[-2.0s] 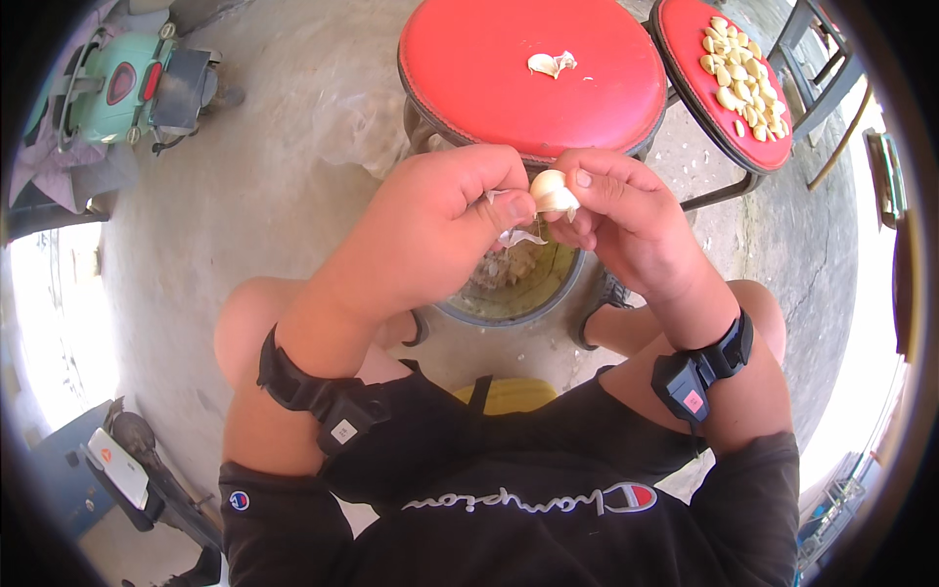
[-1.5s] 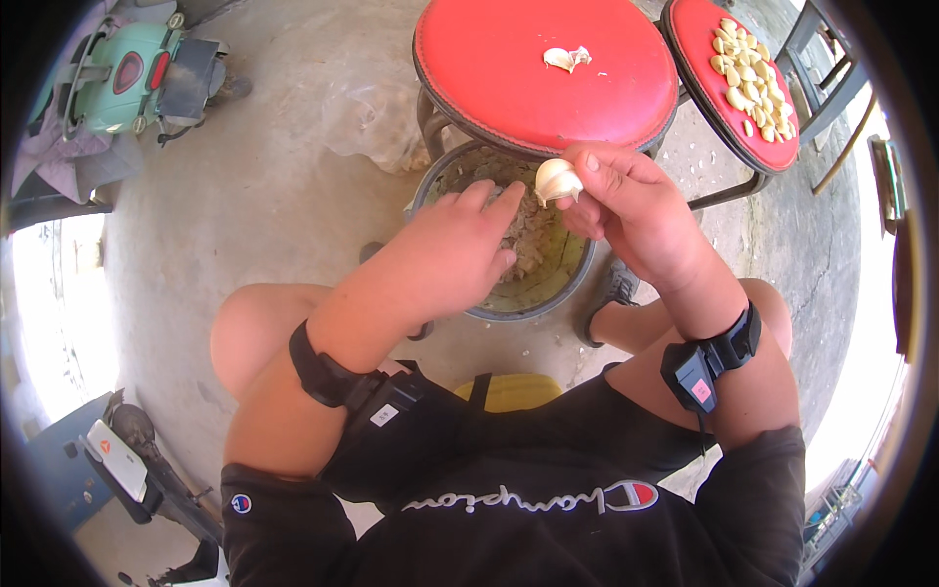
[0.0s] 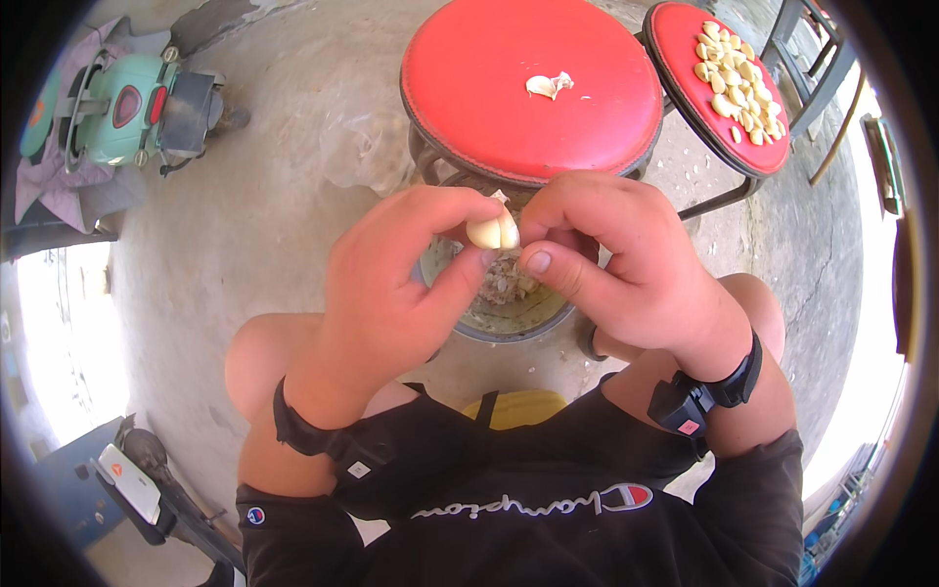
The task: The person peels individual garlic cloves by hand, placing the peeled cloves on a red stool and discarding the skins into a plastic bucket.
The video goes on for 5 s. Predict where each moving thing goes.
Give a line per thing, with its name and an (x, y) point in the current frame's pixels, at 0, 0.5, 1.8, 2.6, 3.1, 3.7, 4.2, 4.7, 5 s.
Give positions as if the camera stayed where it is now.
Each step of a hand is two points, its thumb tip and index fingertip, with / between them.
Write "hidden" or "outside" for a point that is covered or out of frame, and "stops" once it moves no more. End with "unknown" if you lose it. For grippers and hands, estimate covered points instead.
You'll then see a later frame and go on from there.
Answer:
double garlic clove: (493, 229) (497, 230) (486, 238) (497, 227) (499, 225) (504, 237) (492, 233) (494, 226) (509, 216)
left hand: (479, 251)/(491, 208) (479, 259)/(489, 207) (504, 283)/(486, 200) (502, 261)/(499, 196) (499, 260)/(506, 193) (514, 275)/(517, 202) (483, 244)/(507, 199) (471, 193)/(504, 198) (484, 202)/(515, 188)
right hand: (536, 260)/(542, 245) (547, 236)/(540, 226) (574, 205)/(573, 213) (514, 245)/(514, 272) (513, 249)/(511, 266) (534, 258)/(548, 280) (557, 243)/(583, 260) (580, 218)/(571, 190) (551, 232)/(542, 203)

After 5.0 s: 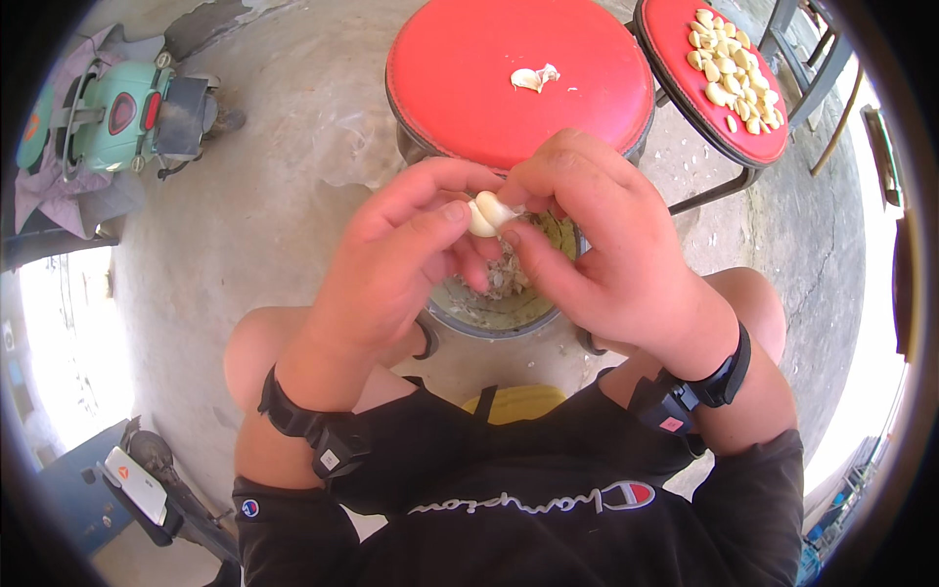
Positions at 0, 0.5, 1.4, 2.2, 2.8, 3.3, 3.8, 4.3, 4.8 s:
double garlic clove: (487, 214) (505, 231) (497, 228) (488, 223) (490, 231) (455, 202) (473, 210) (491, 230) (488, 249)
left hand: (461, 201)/(495, 185) (505, 252)/(512, 212) (495, 239)/(495, 202) (480, 229)/(484, 193) (468, 211)/(490, 197) (409, 172)/(463, 175) (437, 192)/(471, 184) (488, 255)/(497, 225) (462, 251)/(481, 237)
right hand: (531, 229)/(519, 199) (516, 248)/(538, 228) (514, 245)/(531, 241) (544, 229)/(534, 217) (549, 232)/(544, 229) (552, 242)/(541, 232) (567, 180)/(563, 181) (490, 240)/(523, 264) (510, 241)/(520, 277)

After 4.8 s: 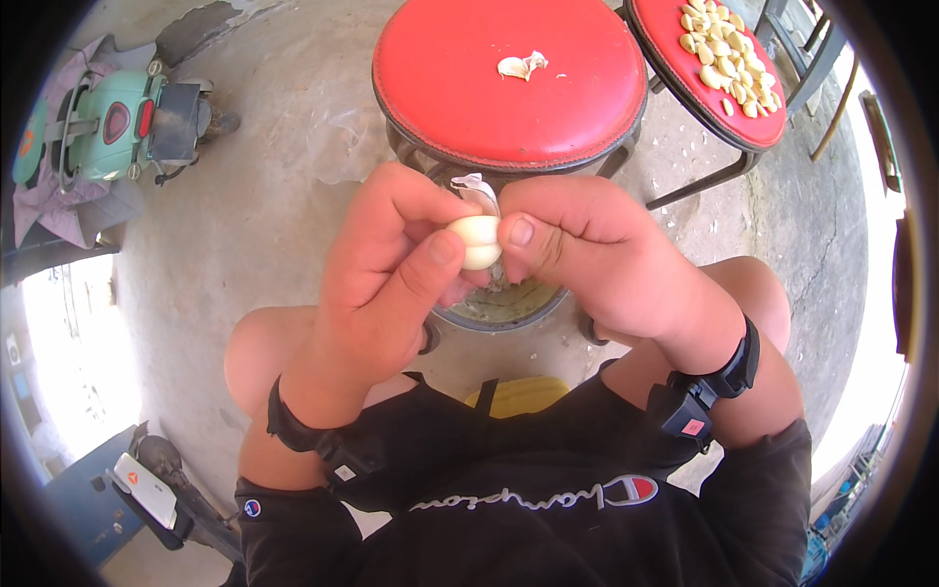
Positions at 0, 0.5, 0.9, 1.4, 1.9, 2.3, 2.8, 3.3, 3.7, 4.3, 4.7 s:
double garlic clove: (475, 241) (486, 257) (477, 244) (489, 252) (485, 251) (471, 252) (481, 234) (482, 244) (482, 257) (406, 213) (437, 218)
left hand: (448, 244)/(468, 229) (472, 263)/(483, 242) (450, 243)/(470, 225) (484, 259)/(486, 231) (470, 259)/(477, 229) (489, 276)/(476, 223) (463, 219)/(478, 200) (483, 253)/(484, 230) (476, 268)/(458, 242) (362, 195)/(405, 183) (402, 209)/(436, 183)
right hand: (498, 232)/(511, 269) (488, 232)/(505, 282) (526, 189)/(518, 287) (495, 227)/(519, 274) (537, 176)/(525, 284) (497, 236)/(518, 275) (519, 192)/(533, 242) (490, 266)/(512, 276) (487, 283)/(526, 282) (501, 252)/(526, 240) (508, 220)/(511, 207)

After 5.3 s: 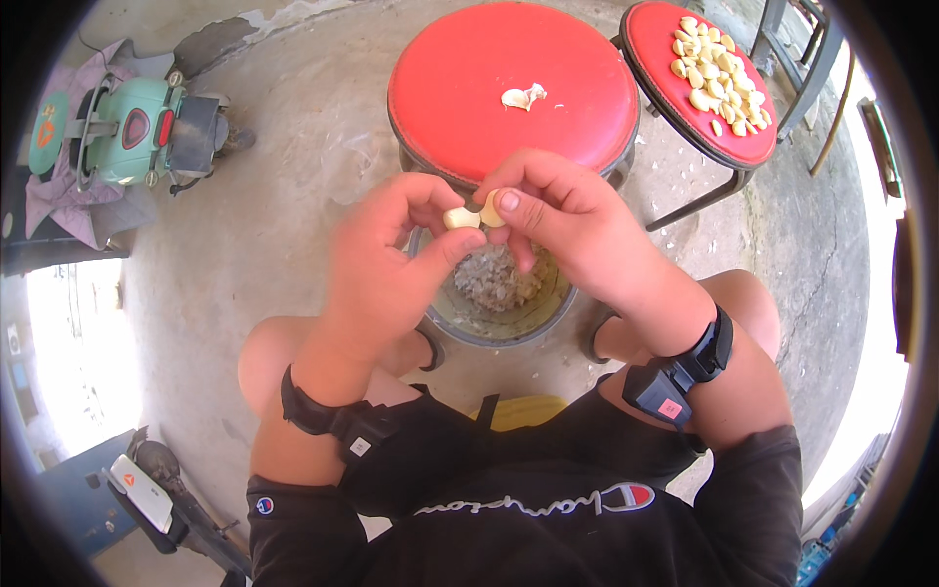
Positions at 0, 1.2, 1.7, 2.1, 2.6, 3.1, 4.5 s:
double garlic clove: (477, 214) (536, 155) (742, 74) (723, 74) hidden hidden hidden
small garlic clove: (521, 97) (521, 97) (521, 97) (513, 99) (497, 96) stops
left hand: (476, 240)/(454, 206) (505, 168)/(502, 125) (491, 124)/(503, 82) (499, 115)/(502, 97) (489, 113)/(486, 100) (487, 108)/(486, 95) (482, 114)/(478, 101)
right hand: (496, 202)/(483, 211) (548, 139)/(545, 149) (723, 68)/(729, 72) (706, 74)/(712, 74) (726, 59)/(718, 53) (693, 61)/(688, 52) (673, 54)/(678, 40)

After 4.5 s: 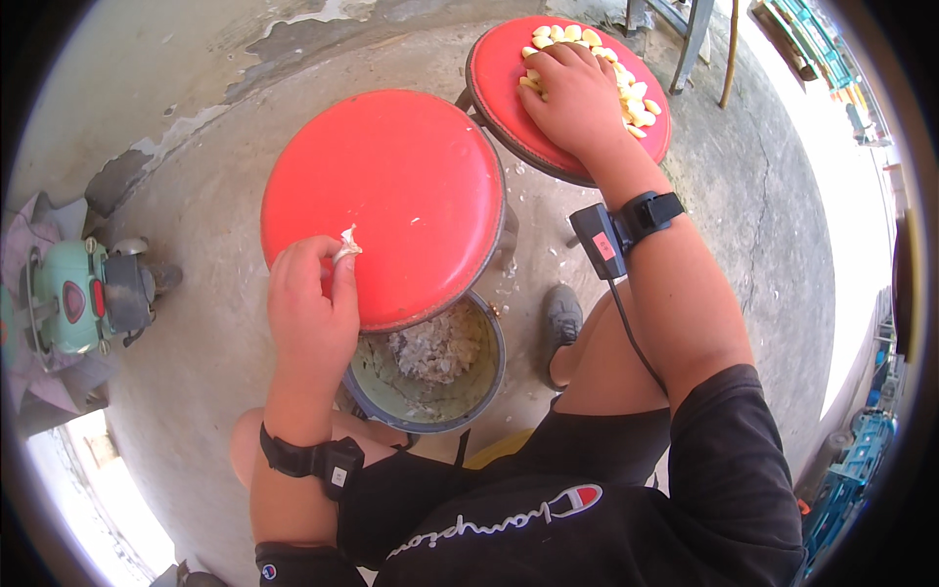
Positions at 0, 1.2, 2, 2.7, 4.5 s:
small garlic clove: (346, 248) (354, 273) (328, 288) (364, 438) (328, 438)
pile of peeled garlic cloves: (599, 76) (576, 73) (568, 79) (575, 94) (575, 94)
left hand: (344, 258)/(337, 247) (347, 280)/(338, 269) (337, 291)/(330, 279) (377, 425)/(363, 393) (326, 408)/(361, 431)
right hand: (530, 82)/(533, 62) (552, 102)/(570, 66) (577, 72)/(586, 36) (392, 434)/(401, 409) (358, 418)/(378, 442)

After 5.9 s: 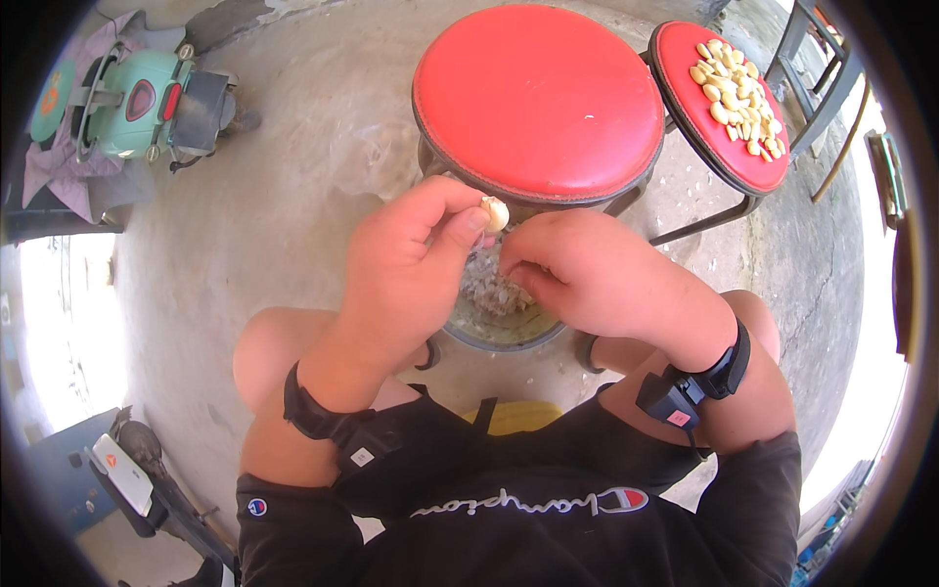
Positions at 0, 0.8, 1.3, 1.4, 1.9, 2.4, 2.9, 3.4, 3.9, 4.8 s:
small garlic clove: (494, 214) (496, 223) (507, 223) (507, 218) (518, 215) (531, 197) (518, 217) (498, 209) (516, 215) (505, 219)
left hand: (484, 213)/(488, 212) (481, 224)/(482, 229) (482, 214)/(484, 222) (479, 204)/(484, 219) (483, 217)/(496, 237) (495, 242)/(492, 237) (512, 237)/(506, 206) (493, 229)/(483, 200) (491, 236)/(505, 221) (479, 207)/(495, 210)
right hand: (521, 274)/(520, 265) (507, 234)/(512, 235) (515, 239)/(514, 228) (516, 233)/(511, 219) (533, 220)/(515, 196) (539, 200)/(514, 188) (529, 229)/(528, 235) (538, 210)/(532, 208) (520, 240)/(530, 247) (540, 249)/(540, 218)

